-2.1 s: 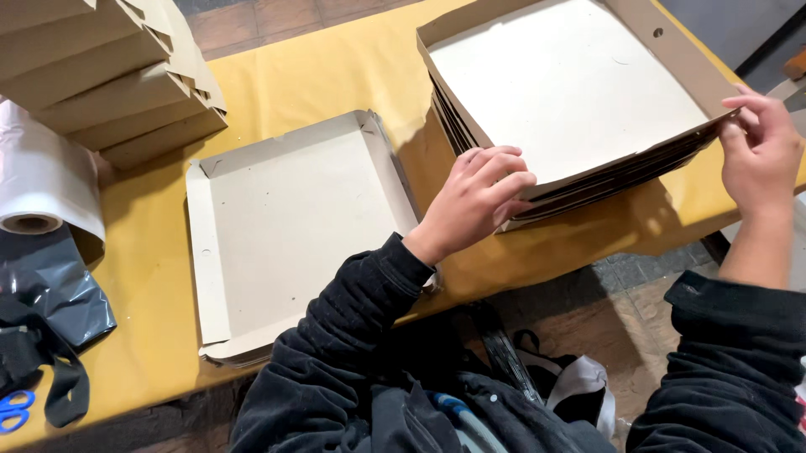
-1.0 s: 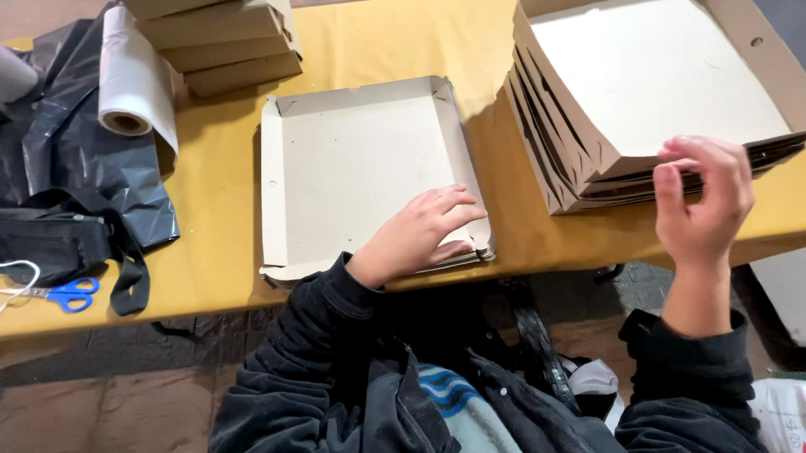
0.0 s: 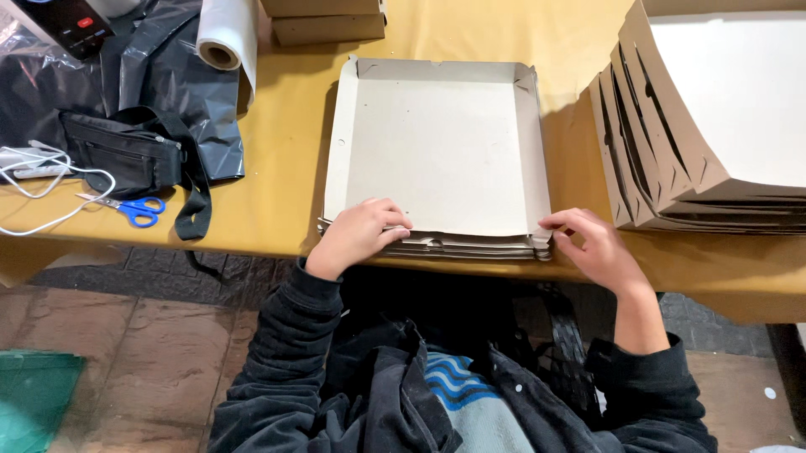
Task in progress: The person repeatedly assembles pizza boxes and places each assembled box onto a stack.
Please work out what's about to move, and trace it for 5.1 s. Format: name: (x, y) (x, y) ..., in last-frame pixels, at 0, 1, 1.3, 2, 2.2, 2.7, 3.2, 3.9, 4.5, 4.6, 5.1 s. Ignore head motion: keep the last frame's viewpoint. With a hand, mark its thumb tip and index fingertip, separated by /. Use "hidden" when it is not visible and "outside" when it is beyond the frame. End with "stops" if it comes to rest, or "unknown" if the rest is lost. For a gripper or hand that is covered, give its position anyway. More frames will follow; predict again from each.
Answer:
cardboard pizza box tray: (436, 154) (431, 147) (430, 148) (438, 152) (441, 152) (437, 164) (441, 154) (448, 148) (448, 153) (446, 154) (461, 160)
left hand: (409, 234)/(406, 234) (412, 220)/(408, 220) (414, 223)/(408, 222) (376, 242)/(373, 232) (350, 239)/(350, 238) (400, 272)/(400, 275) (435, 270)/(442, 258) (429, 262)/(446, 253) (416, 248)/(421, 242) (411, 244)/(413, 240) (354, 221)/(360, 222)
right hand: (556, 237)/(541, 225) (539, 212)/(537, 211) (531, 220)/(525, 220) (531, 226)/(534, 213) (533, 227)/(536, 215) (552, 211)/(560, 192) (491, 249)/(490, 231) (451, 262)/(444, 258) (439, 271)/(452, 257) (445, 267)/(453, 261) (521, 263)/(522, 258)

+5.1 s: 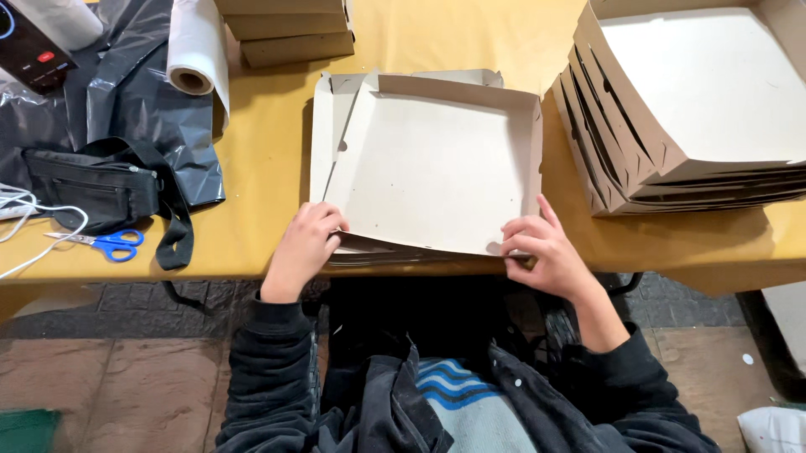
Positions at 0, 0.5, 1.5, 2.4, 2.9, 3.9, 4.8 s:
cardboard pizza box tray: (436, 166) (423, 162) (415, 143) (420, 139) (431, 153) stops
left hand: (337, 236)/(343, 235) (360, 260)/(363, 258) (414, 248)/(430, 217) (413, 242)/(410, 226) (374, 213)/(373, 209) (404, 287)/(405, 270) (418, 257)/(405, 239)
right hand: (503, 260)/(504, 254) (530, 212)/(533, 203) (427, 256)/(418, 246) (420, 248)/(418, 229) (450, 253)/(452, 246) (493, 226)/(487, 211) (430, 275)/(421, 267)

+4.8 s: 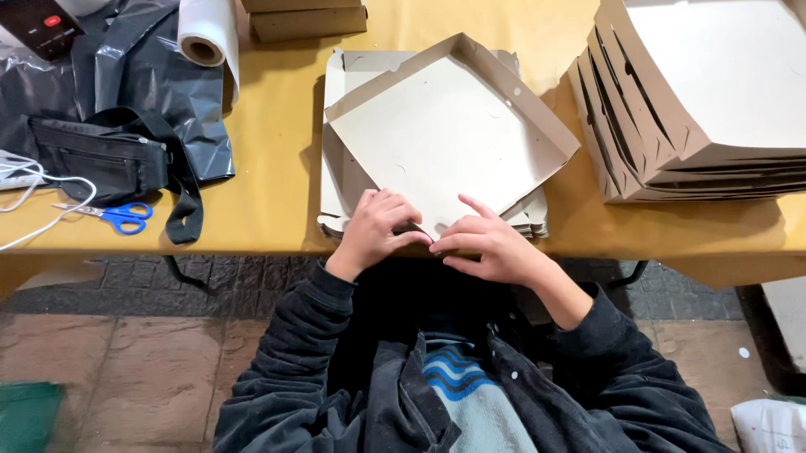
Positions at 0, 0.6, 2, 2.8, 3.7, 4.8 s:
cardboard pizza box tray: (447, 141) (447, 141) (448, 142) (450, 141) (435, 159) (434, 122)
left hand: (430, 241)/(417, 223) (436, 243)/(409, 227) (432, 244)/(418, 232) (437, 258)/(422, 235) (366, 193)/(347, 166) (353, 165)/(332, 125)
right hand: (442, 259)/(434, 251) (439, 269)/(435, 264) (442, 265)/(440, 260) (439, 252)/(435, 240) (537, 171)/(544, 155) (552, 150)/(556, 131)

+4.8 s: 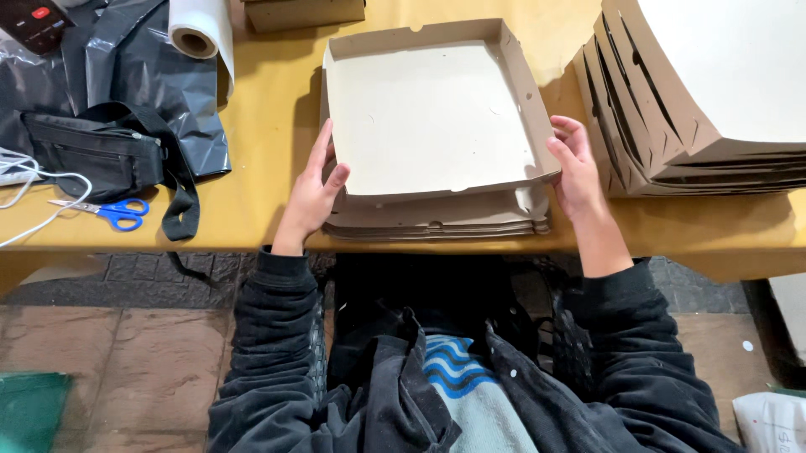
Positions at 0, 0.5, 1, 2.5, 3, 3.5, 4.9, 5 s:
cardboard pizza box tray: (433, 113) (425, 129) (427, 132) (793, 87) (804, 95) (757, 96) (734, 64) (734, 64)
left hand: (349, 159)/(329, 117) (326, 167)/(334, 147) (353, 215)/(336, 206) (652, 166)/(668, 134) (696, 117)/(750, 108) (675, 137)/(707, 117) (416, 238)/(419, 213) (412, 241)/(416, 216)
right hand: (556, 141)/(561, 121) (550, 161)/(541, 135) (522, 202)/(528, 196) unknown

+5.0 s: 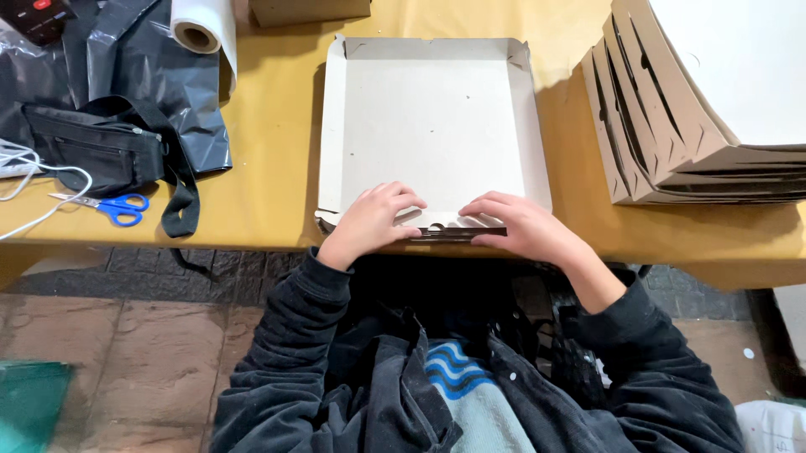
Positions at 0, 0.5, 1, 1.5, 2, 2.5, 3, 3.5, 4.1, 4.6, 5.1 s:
left hand: (419, 234)/(424, 209) (413, 199)/(413, 199) (407, 189)/(407, 188) (413, 194)/(412, 193) (409, 207)/(406, 204) (335, 211)/(337, 208) (410, 263)/(408, 260) (441, 257)/(439, 249) (441, 264)/(444, 241) (446, 264)/(447, 238) (390, 221)/(392, 212)
right hand: (471, 239)/(465, 213) (506, 197)/(506, 177) (560, 180)/(549, 163) (527, 185)/(539, 166) (530, 185)/(535, 168) (521, 200)/(525, 191) (540, 183)/(552, 161) (467, 247)/(462, 230) (447, 254)/(444, 247) (444, 244)/(451, 235) (458, 250)/(462, 244)

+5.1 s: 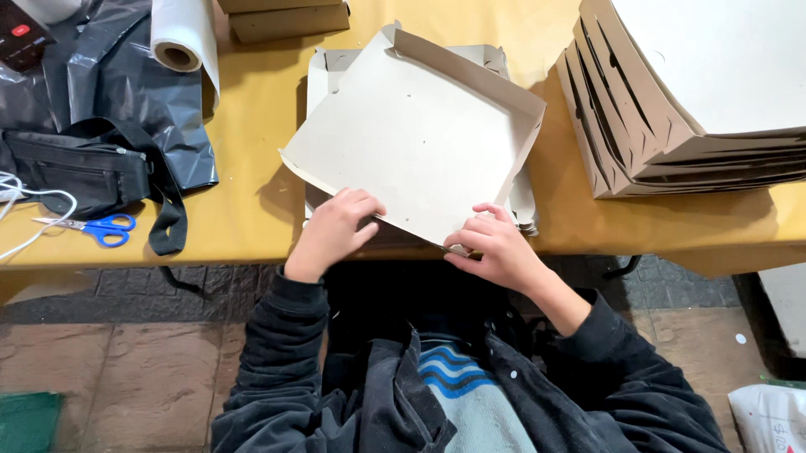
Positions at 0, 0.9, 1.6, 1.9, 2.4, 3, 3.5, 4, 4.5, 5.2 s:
cardboard pizza box tray: (418, 141) (429, 151) (435, 145) (435, 144) (437, 142) (437, 146) (434, 143) (440, 142) (442, 143) (444, 137)
left hand: (378, 228)/(379, 219) (375, 260)/(390, 257) (427, 256)/(424, 242) (431, 254)/(423, 245) (428, 249)/(427, 248) (407, 240)/(409, 225) (349, 219)/(346, 217) (394, 249)/(392, 245) (428, 261)/(441, 259) (433, 245)/(433, 234)
right hand: (446, 253)/(450, 246) (535, 210)/(536, 202) (442, 270)/(433, 261) (443, 274)/(437, 270) (437, 255)/(431, 251) (428, 266)/(435, 248) (504, 234)/(510, 229) (537, 208)/(533, 175) (518, 206)/(517, 173) (445, 254)/(436, 249)

